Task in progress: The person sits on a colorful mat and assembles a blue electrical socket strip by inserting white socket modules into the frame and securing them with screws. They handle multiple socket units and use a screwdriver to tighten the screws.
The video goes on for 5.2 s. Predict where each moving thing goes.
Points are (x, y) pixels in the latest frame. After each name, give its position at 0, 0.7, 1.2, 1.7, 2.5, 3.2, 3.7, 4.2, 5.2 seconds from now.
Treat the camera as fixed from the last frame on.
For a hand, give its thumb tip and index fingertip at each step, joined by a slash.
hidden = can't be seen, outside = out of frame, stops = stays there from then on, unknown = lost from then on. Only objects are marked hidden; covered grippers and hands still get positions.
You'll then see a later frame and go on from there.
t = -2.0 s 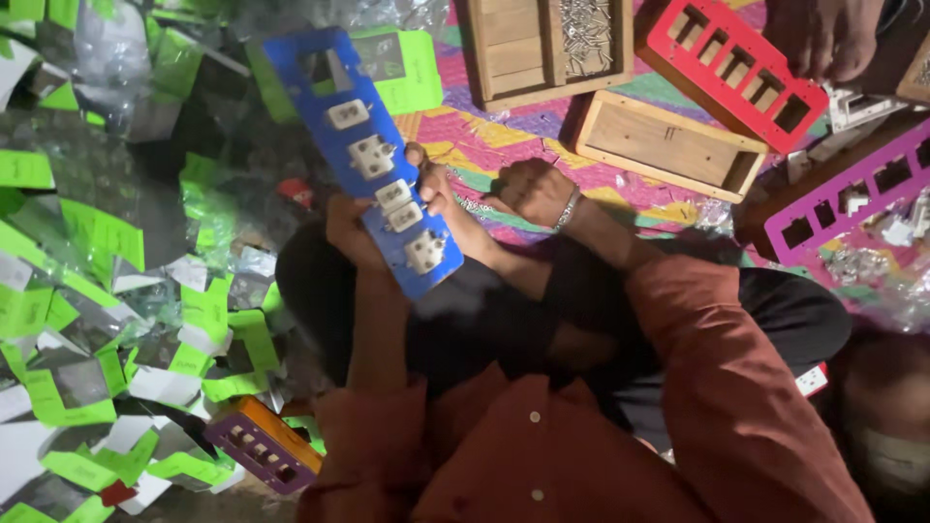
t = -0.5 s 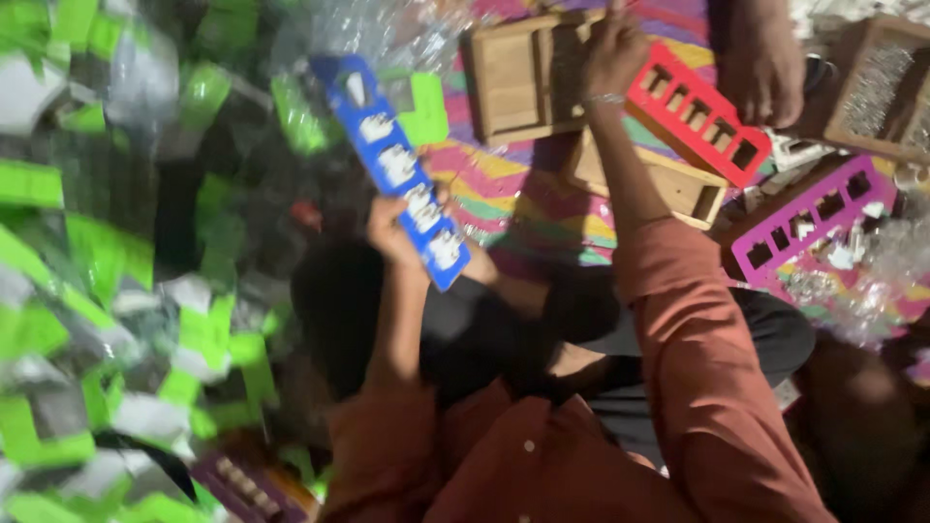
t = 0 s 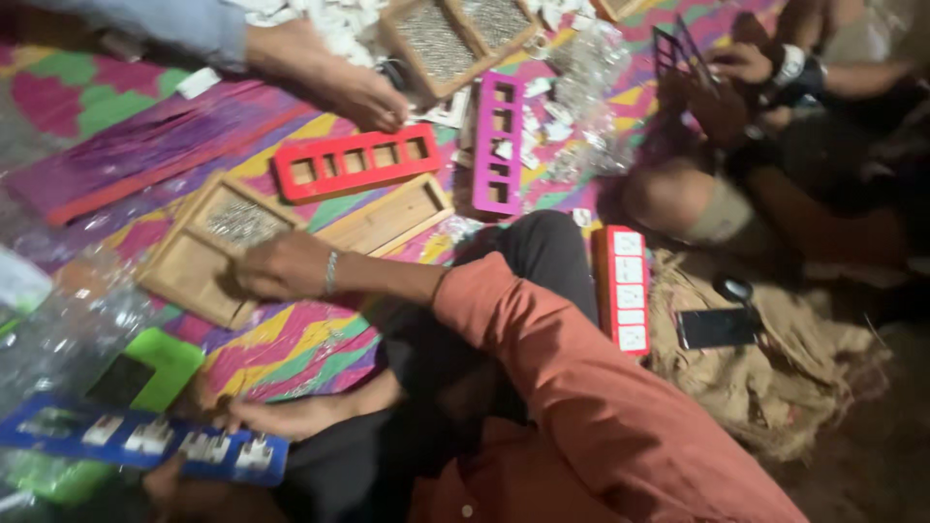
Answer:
blue socket panel with white modules: (145, 439) (245, 384) (246, 418) (132, 496) (132, 486) (135, 485) (140, 498) (136, 487) (126, 493)
bunch of small metal screws: hidden hidden (336, 338) (263, 374) stops
left hand: (165, 464)/(166, 410) (217, 446)/(224, 391) (255, 477)/(287, 407) outside/(153, 453) (144, 521)/(139, 456) outside/(142, 458) outside/(154, 453) (157, 515)/(156, 445) (147, 521)/(133, 448)
right hand: (235, 290)/(236, 280) (370, 267)/(354, 257) (372, 334)/(319, 296) (327, 358)/(273, 329) (336, 340)/(316, 355) (324, 344)/(310, 345) (328, 347)/(309, 351) (313, 341)/(288, 345) (299, 312)/(269, 301)

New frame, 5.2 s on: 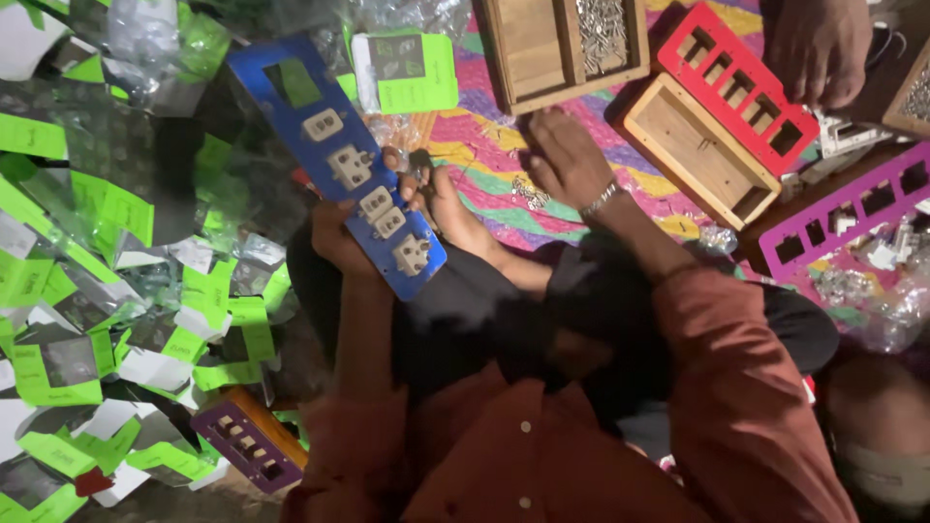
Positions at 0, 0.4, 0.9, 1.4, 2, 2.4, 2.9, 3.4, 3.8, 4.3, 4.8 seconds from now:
left hand: (337, 201)/(370, 137) (336, 202)/(369, 142) (335, 204)/(363, 144) (337, 205)/(361, 141) (338, 206)/(360, 141) (338, 204)/(362, 140) (335, 199)/(362, 144) (323, 210)/(358, 146) (320, 204)/(349, 144) (329, 204)/(358, 146) (330, 200)/(357, 131)
right hand: (532, 164)/(528, 131) (512, 188)/(504, 157) (498, 187)/(493, 155) (503, 180)/(506, 151) (496, 185)/(499, 143) (497, 192)/(498, 159) (505, 205)/(503, 176) (509, 204)/(511, 193) (503, 200)/(515, 188) (508, 173)/(515, 172) (577, 8)/(588, 26)

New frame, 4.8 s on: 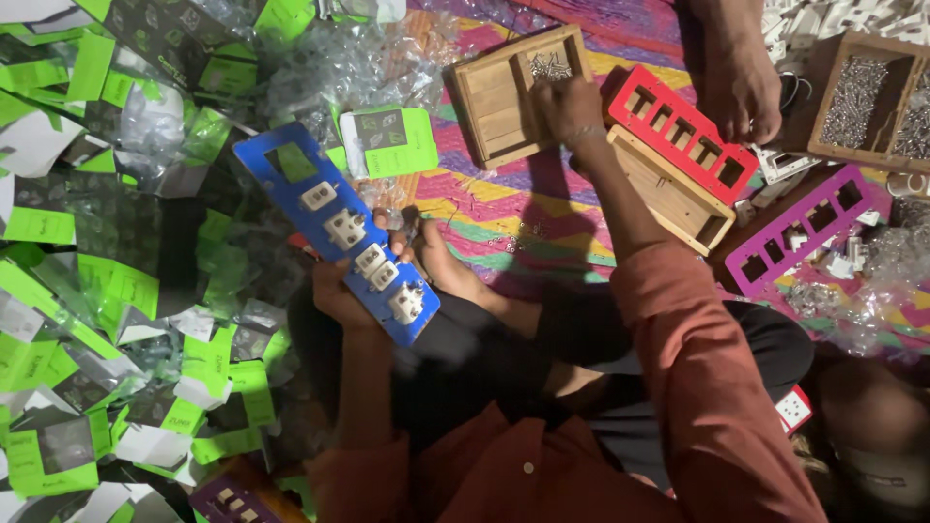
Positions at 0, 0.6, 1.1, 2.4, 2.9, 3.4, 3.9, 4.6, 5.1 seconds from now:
left hand: (336, 261)/(357, 198) (338, 263)/(364, 214) stops
right hand: (539, 78)/(551, 91) (579, 62)/(576, 62) (540, 232)/(538, 203) (549, 265)/(516, 255) (542, 267)/(518, 254) (534, 256)/(525, 251) (541, 237)/(536, 231) (558, 112)/(554, 102) (551, 270)/(527, 256)

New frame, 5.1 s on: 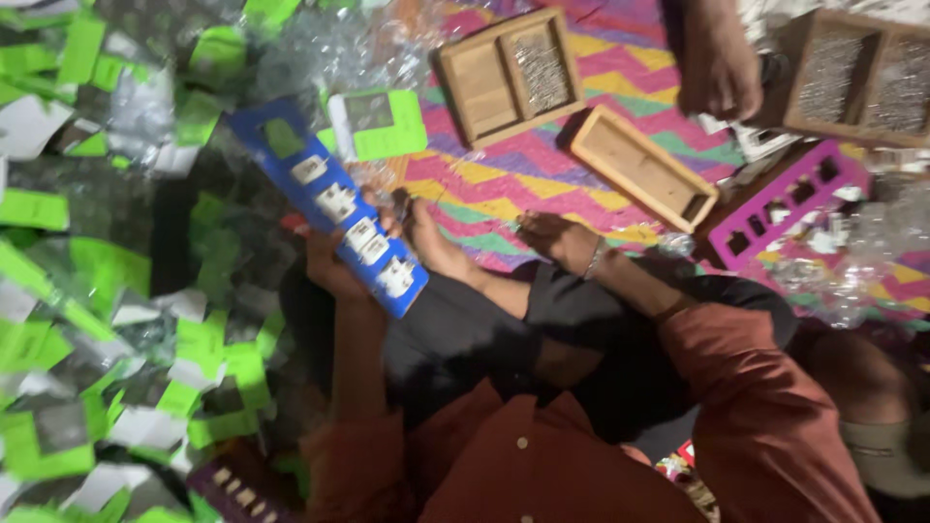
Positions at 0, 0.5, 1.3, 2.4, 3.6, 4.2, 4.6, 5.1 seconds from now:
right hand: (541, 246)/(518, 232) (543, 250)/(519, 234) (493, 233)/(484, 223) (525, 242)/(504, 227) (545, 186)/(544, 180) (553, 133)/(547, 134) (531, 236)/(513, 220) (525, 221)/(518, 208)

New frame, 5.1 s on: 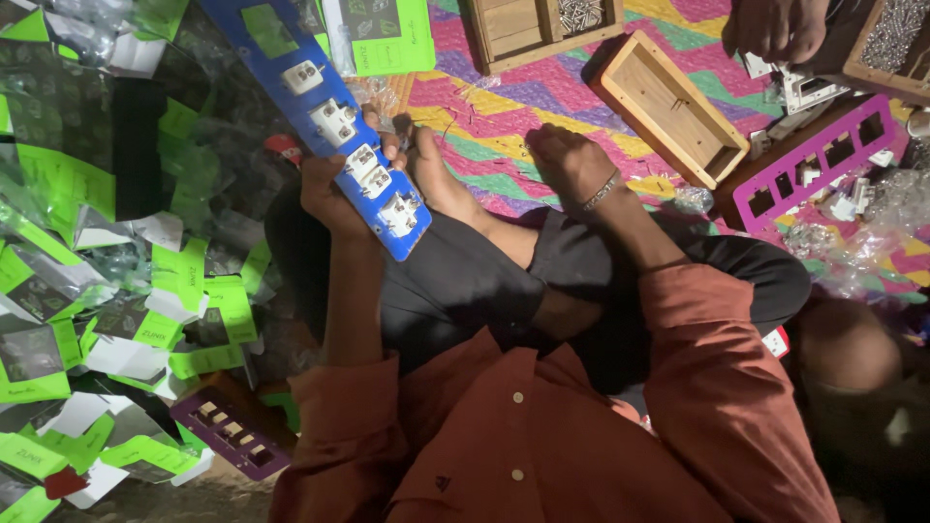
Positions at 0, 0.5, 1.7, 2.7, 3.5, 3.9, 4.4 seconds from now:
right hand: (538, 159)/(532, 143) (525, 134)/(524, 131) (511, 148)/(512, 148) (567, 15)/(577, 22) (587, 190)/(587, 174) (583, 192)/(583, 174) (568, 183)/(561, 176)

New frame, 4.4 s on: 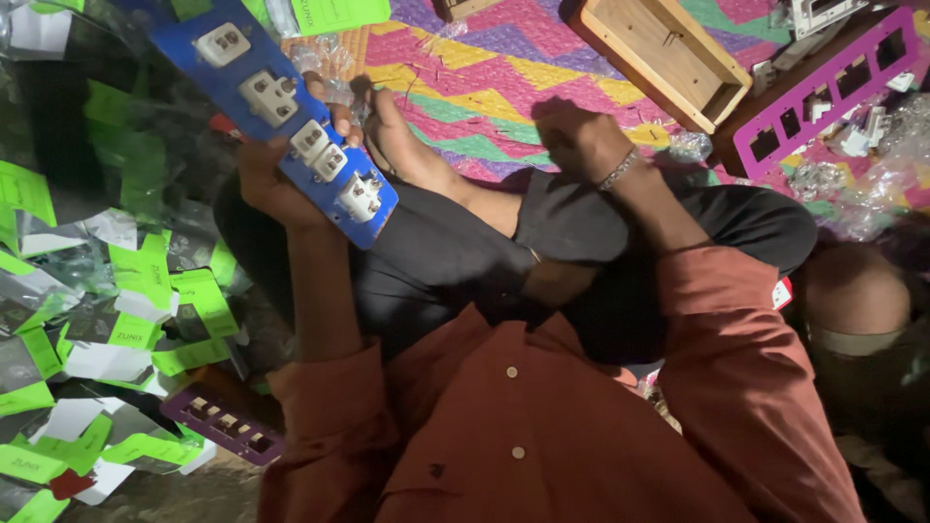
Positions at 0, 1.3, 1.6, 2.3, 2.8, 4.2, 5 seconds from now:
blue socket panel with white modules: (267, 99) (269, 95) (269, 97) (272, 104) (270, 103) (245, 100) (283, 94)
two-compartment wooden tray, one half holding screws: (468, 4) (468, 4) (468, 4) (468, 4) (468, 4) (468, 4) outside
left hand: (272, 137)/(290, 82) (277, 139)/(288, 74) (274, 137)/(290, 73) (278, 137)/(296, 87) (276, 143)/(297, 88) (267, 158)/(290, 83) (294, 135)/(320, 85)
right hand: (551, 136)/(544, 128) (559, 15)/(565, 11) unknown

